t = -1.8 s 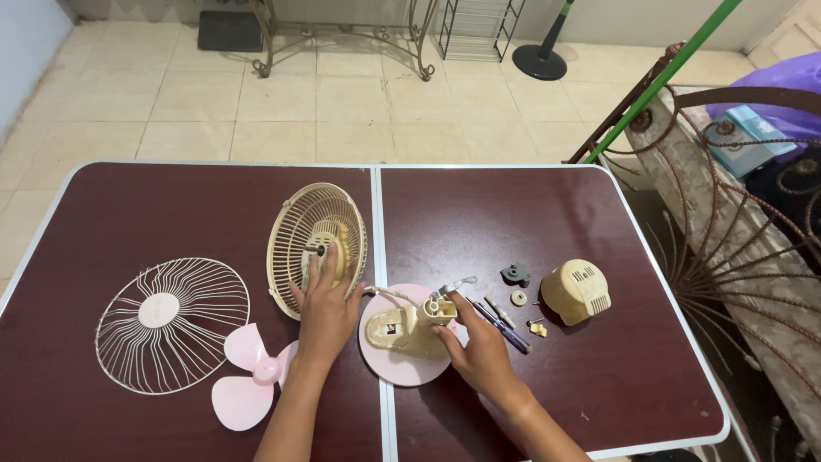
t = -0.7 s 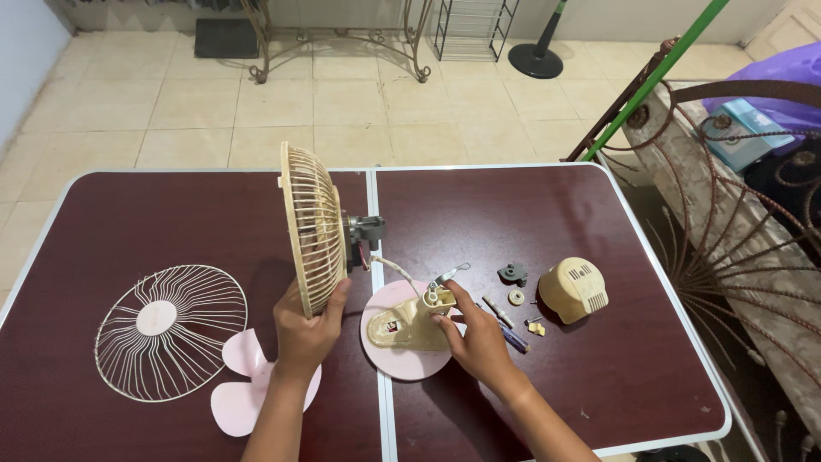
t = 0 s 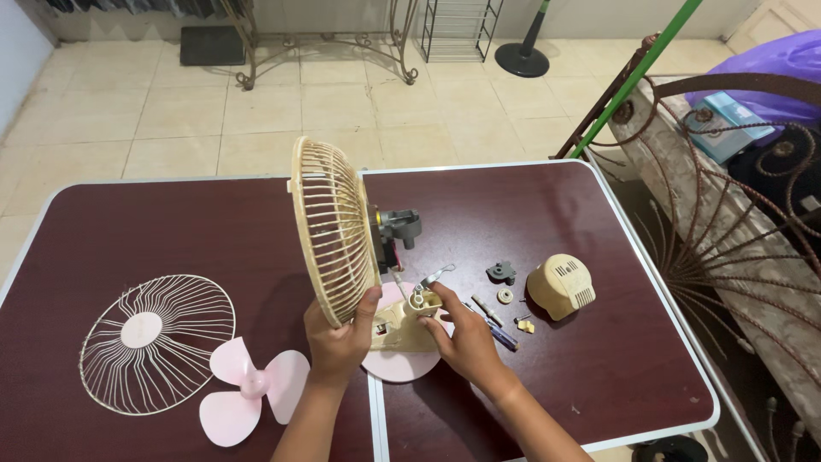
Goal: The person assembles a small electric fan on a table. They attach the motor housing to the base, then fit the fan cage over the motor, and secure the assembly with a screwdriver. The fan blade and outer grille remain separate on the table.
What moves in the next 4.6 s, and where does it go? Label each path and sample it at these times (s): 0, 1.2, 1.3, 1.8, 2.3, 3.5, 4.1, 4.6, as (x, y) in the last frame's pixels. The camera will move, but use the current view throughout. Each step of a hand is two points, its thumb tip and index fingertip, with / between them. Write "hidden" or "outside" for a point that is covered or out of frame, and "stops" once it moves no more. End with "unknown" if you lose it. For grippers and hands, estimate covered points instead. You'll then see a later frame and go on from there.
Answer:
cream fan cage with motor: (346, 234) (378, 247) (379, 248) (380, 251) (380, 254) (373, 228) (393, 238) (397, 245)
pink and cream fan base: (402, 331) (407, 343) (407, 344) (401, 345) (395, 346) (380, 323) stops
left hand: (376, 291)/(372, 278) (400, 312)/(394, 297) (400, 313)/(398, 301) (397, 329)/(391, 303) (393, 333)/(388, 314) (369, 304)/(367, 286) (379, 311)/(380, 291) (372, 320)/(377, 303)
right hand: (421, 320)/(430, 284) (408, 332)/(421, 299) (408, 332)/(421, 299) (408, 333)/(419, 301) (404, 332)/(418, 298) (388, 308)/(403, 281) (386, 309)/(408, 269) (384, 308)/(399, 282)

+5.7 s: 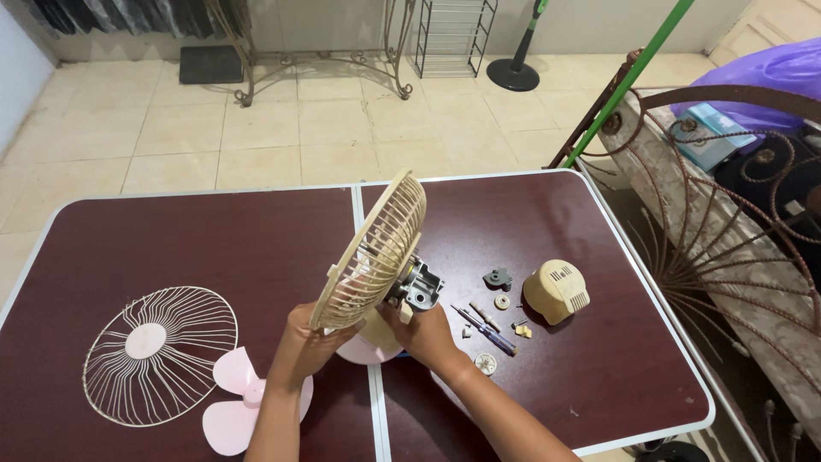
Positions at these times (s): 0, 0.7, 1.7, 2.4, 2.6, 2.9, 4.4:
cream fan cage with motor: (378, 254) (360, 252) (330, 259) stops
pink and cream fan base: (375, 331) (369, 328) (369, 326) (345, 346) stops
left hand: (360, 324)/(362, 306) (356, 323)/(353, 303) (350, 329)/(346, 311) (369, 334)/(282, 298) (402, 345)/(351, 306) (449, 357)/(441, 311) (469, 316)/(472, 273)
right hand: (379, 309)/(380, 292) (371, 302)/(370, 287) (375, 303)/(375, 297) (396, 309)/(408, 266) (417, 311)/(428, 268) (441, 310)/(450, 271) (498, 303)/(502, 294)

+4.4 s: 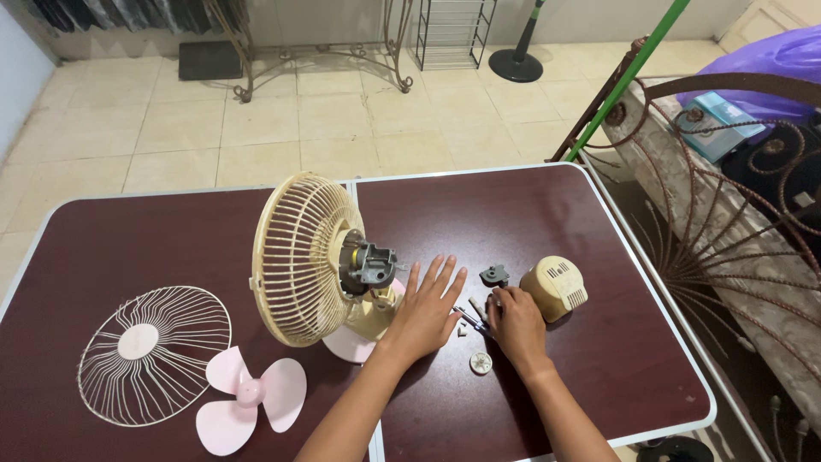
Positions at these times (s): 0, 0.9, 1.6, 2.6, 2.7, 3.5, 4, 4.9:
small cream gear: (495, 299) (463, 265) (373, 265) (370, 269) stops
small whitish gear shaft: (477, 309) (477, 309) hidden hidden hidden hidden hidden (493, 300)
left hand: (460, 315)/(463, 271) (435, 316)/(446, 260) (357, 295)/(349, 245) (349, 297)/(355, 276) (351, 298)/(356, 276) (449, 331)/(463, 290) (460, 336)/(468, 288) (448, 332)/(464, 289)
right hand: (491, 301)/(495, 292) (455, 273)/(463, 259) (374, 279)/(374, 264) (377, 288)/(373, 273) (394, 277)/(392, 268) (468, 298)/(469, 286) (472, 313)/(475, 299) (486, 306)/(483, 287)

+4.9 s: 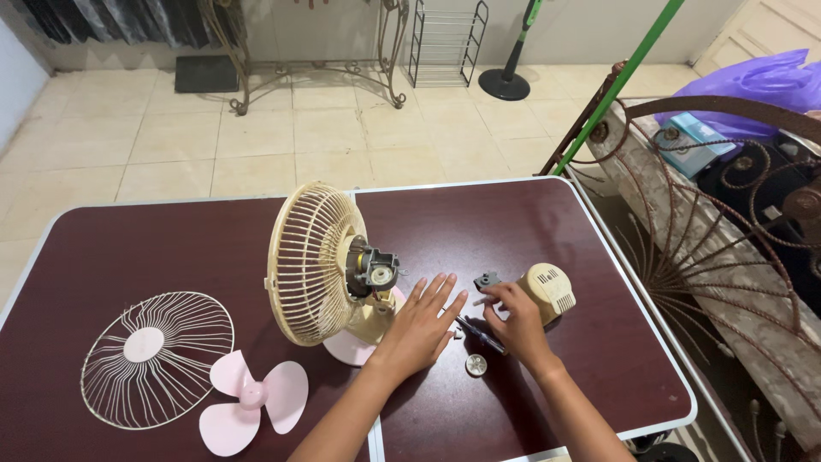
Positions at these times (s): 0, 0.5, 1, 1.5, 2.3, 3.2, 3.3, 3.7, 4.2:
small whitish gear shaft: (493, 302) (477, 274) (456, 258) (423, 253) (361, 248) (348, 254) (347, 253) (348, 255) (354, 252)
left hand: (450, 332)/(465, 291) (452, 329)/(471, 283) (433, 314)/(452, 268) (402, 302)/(389, 247) (370, 301)/(359, 273) (367, 299)/(356, 276) (367, 300)/(356, 278) (365, 298)/(360, 281) (363, 293)/(358, 296)
right hand: (485, 308)/(483, 290) (478, 287)/(486, 261) (461, 269)/(470, 241) (430, 255)/(440, 227) (373, 257)/(374, 230) (365, 264)/(351, 238) (365, 264)/(349, 232) (364, 273)/(349, 241) (372, 263)/(359, 230)

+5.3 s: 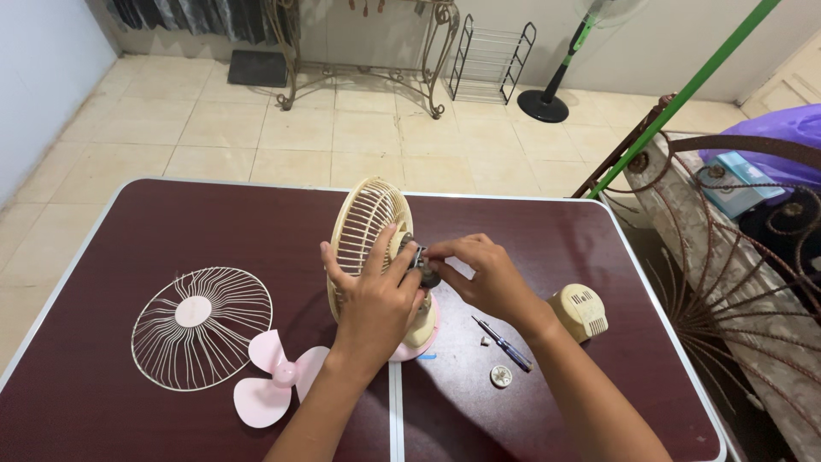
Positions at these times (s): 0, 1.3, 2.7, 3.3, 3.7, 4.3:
left hand: (423, 295)/(417, 279) (428, 298)/(428, 253) (471, 342)/(476, 294) (505, 352)/(516, 311) (501, 339)/(510, 300) (498, 329)/(508, 294)
right hand: (432, 270)/(426, 254) (454, 297)/(445, 269) (510, 316)/(506, 292) (550, 316)/(551, 298) (532, 316)/(536, 297) (519, 298)/(527, 284)

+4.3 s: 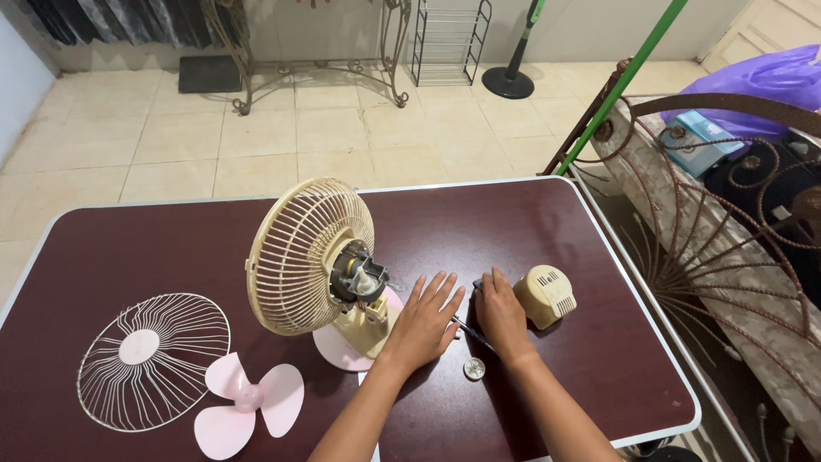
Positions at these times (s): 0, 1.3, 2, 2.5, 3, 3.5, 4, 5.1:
gray gearbox cover: (478, 285) (472, 285) (460, 265) (426, 254) (386, 262) (362, 263) (361, 270) (359, 274)
left hand: (457, 325)/(463, 288) (454, 328)/(463, 291) (457, 330)/(470, 285) (409, 302)/(393, 242) (374, 307)/(348, 247) (363, 309)/(351, 262) (361, 309)/(351, 271) (356, 305)/(364, 277)
right hand: (479, 289)/(486, 273) (470, 294)/(480, 286) (469, 284)/(472, 266) (435, 268)/(443, 250) (399, 276)/(403, 254) (372, 276)/(373, 261) (372, 284)/(372, 264) (378, 285)/(374, 266)

